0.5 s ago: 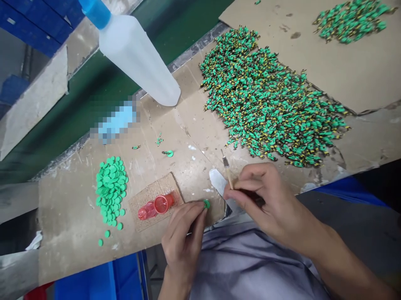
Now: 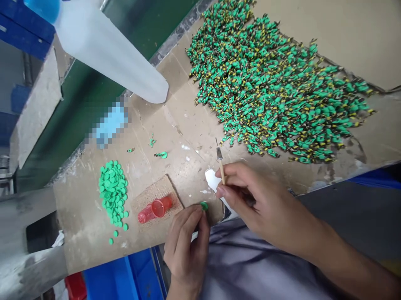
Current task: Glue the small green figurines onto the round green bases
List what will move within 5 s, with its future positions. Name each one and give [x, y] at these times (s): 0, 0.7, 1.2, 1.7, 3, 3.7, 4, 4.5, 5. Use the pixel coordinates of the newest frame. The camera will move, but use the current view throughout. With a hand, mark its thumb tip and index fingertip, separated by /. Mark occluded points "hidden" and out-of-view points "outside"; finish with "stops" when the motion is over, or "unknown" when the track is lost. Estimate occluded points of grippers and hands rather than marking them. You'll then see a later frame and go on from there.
wooden-handled glue applicator: [221, 166] [219, 169] [228, 173] [218, 206] [201, 211] [210, 211] [212, 209] [212, 212] [208, 227]
round green base: [204, 206] [205, 205] [206, 206] [204, 218] hidden [199, 222] [199, 217] [200, 220] hidden
left hand: [201, 216]/[203, 212] [199, 216]/[205, 213] [200, 215]/[203, 210] [200, 216]/[204, 212] [194, 219]/[203, 213] [196, 217]/[202, 208] [195, 215]/[201, 207] [194, 214]/[203, 208] [191, 212]/[203, 208]
right hand: [221, 188]/[216, 185] [222, 190]/[219, 186] [216, 191]/[222, 198] [207, 215]/[207, 226] [198, 214]/[196, 228] [202, 221]/[206, 227] [202, 218]/[203, 226] [200, 223]/[202, 227] [199, 231]/[196, 236]

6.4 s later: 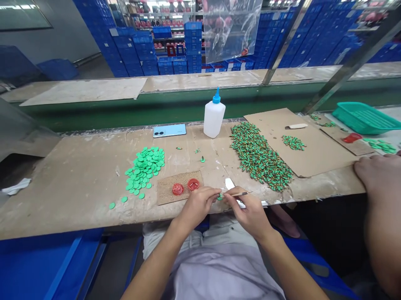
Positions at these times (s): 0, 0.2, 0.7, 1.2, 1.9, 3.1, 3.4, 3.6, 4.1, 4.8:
wooden-handled glue applicator: [238, 194] [238, 197] [236, 196] [237, 197] [227, 197] [228, 198] [231, 199] [236, 199] [247, 196] [248, 197]
round green base: [220, 197] [219, 198] [220, 198] [221, 197] [223, 199] [226, 201] [227, 202] [227, 203] [231, 200] [231, 201]
left hand: [216, 194]/[224, 193] [216, 194]/[224, 193] [216, 194]/[224, 194] [218, 194]/[224, 194] [220, 197]/[226, 197] [224, 202]/[229, 202] stops
right hand: [227, 196]/[224, 200] [227, 197]/[224, 201] [231, 198]/[232, 208] [228, 202]/[230, 208] [225, 204]/[225, 208] [229, 206]/[228, 211] [227, 206]/[229, 210] [230, 202]/[229, 207] [239, 196]/[235, 204] [240, 196]/[236, 205]

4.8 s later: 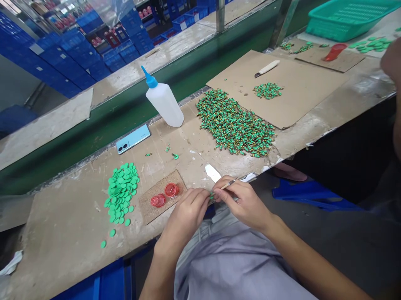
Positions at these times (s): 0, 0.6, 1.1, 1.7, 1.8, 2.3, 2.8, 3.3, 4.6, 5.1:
wooden-handled glue applicator: [226, 186] [221, 189] [219, 188] [216, 186] [214, 186] [219, 191] [213, 197] [225, 187] [224, 191] [222, 191]
right hand: [216, 189]/[216, 200] [213, 192]/[211, 201] [212, 192]/[210, 200] [209, 193]/[210, 201] [209, 192]/[209, 200] [211, 194]/[211, 204] [208, 196]/[208, 207] [216, 191]/[215, 198] [215, 193]/[213, 203] [213, 193]/[212, 202]

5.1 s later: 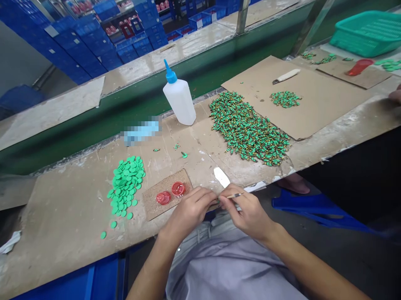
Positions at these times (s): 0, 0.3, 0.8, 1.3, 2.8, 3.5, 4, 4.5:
wooden-handled glue applicator: [232, 196] [235, 196] [225, 201] [225, 194] hidden [225, 204] [219, 208] [221, 208]
round green base: hidden hidden hidden hidden [217, 200] [206, 206] [199, 208] [196, 211]
small green figurine: hidden hidden hidden hidden [206, 201] [200, 210] [194, 214] [188, 215]
left hand: [214, 201]/[218, 201] [215, 202]/[218, 200] [214, 201]/[217, 202] [214, 201]/[218, 201] [207, 204]/[209, 201] [202, 213]/[202, 210] [195, 216]/[194, 212] [192, 215]/[190, 215]
right hand: [223, 197]/[221, 206] [224, 197]/[222, 207] [218, 200]/[217, 208] [219, 197]/[219, 207] [220, 203]/[217, 198] [209, 210]/[207, 207] [203, 212]/[199, 208] [197, 216]/[192, 211]

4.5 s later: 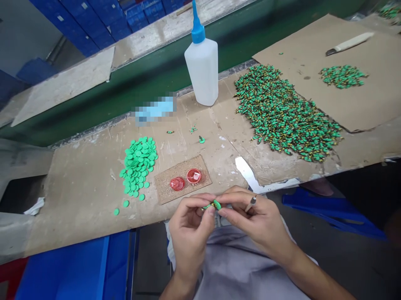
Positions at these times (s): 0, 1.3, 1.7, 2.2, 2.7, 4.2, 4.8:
wooden-handled glue applicator: [250, 205] [244, 208] [246, 213] [249, 211] [250, 215] [250, 227] [254, 238]
round green base: [217, 204] [218, 209] [217, 208] [217, 207] [218, 211] [212, 222] [213, 227]
small green figurine: [207, 207] [208, 215] [211, 212] [215, 212] [215, 216] [214, 236] [217, 240]
left hand: [212, 207]/[210, 207] [213, 214]/[214, 214] [213, 216]/[214, 216] [216, 222]/[216, 219] [217, 227]/[218, 224] [211, 224]/[210, 222] [212, 228]/[211, 228]
right hand: [218, 209]/[214, 204] [221, 215]/[218, 206] [220, 212]/[218, 212] [219, 209]/[215, 212] [219, 214]/[216, 216] [216, 224]/[211, 225] [218, 231]/[211, 231]

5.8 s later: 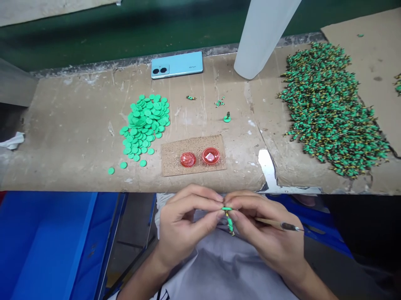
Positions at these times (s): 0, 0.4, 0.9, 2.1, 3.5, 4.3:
wooden-handled glue applicator: [278, 223] [277, 227] [277, 222] [270, 212] [279, 225] [282, 224]
round green base: [227, 208] [227, 209] [227, 210] [225, 199] [227, 206] [227, 206]
small green figurine: [230, 223] [230, 224] [231, 224] [227, 215] [230, 223] [230, 221]
left hand: [227, 211]/[228, 212] [228, 212]/[227, 213] [228, 212]/[227, 212] [225, 202]/[222, 202] [231, 208]/[224, 209] [230, 209]/[225, 210]
right hand: [228, 212]/[226, 214] [227, 215]/[226, 215] [227, 211]/[224, 215] [230, 206]/[228, 206] [230, 211]/[226, 213] [226, 212]/[225, 215]

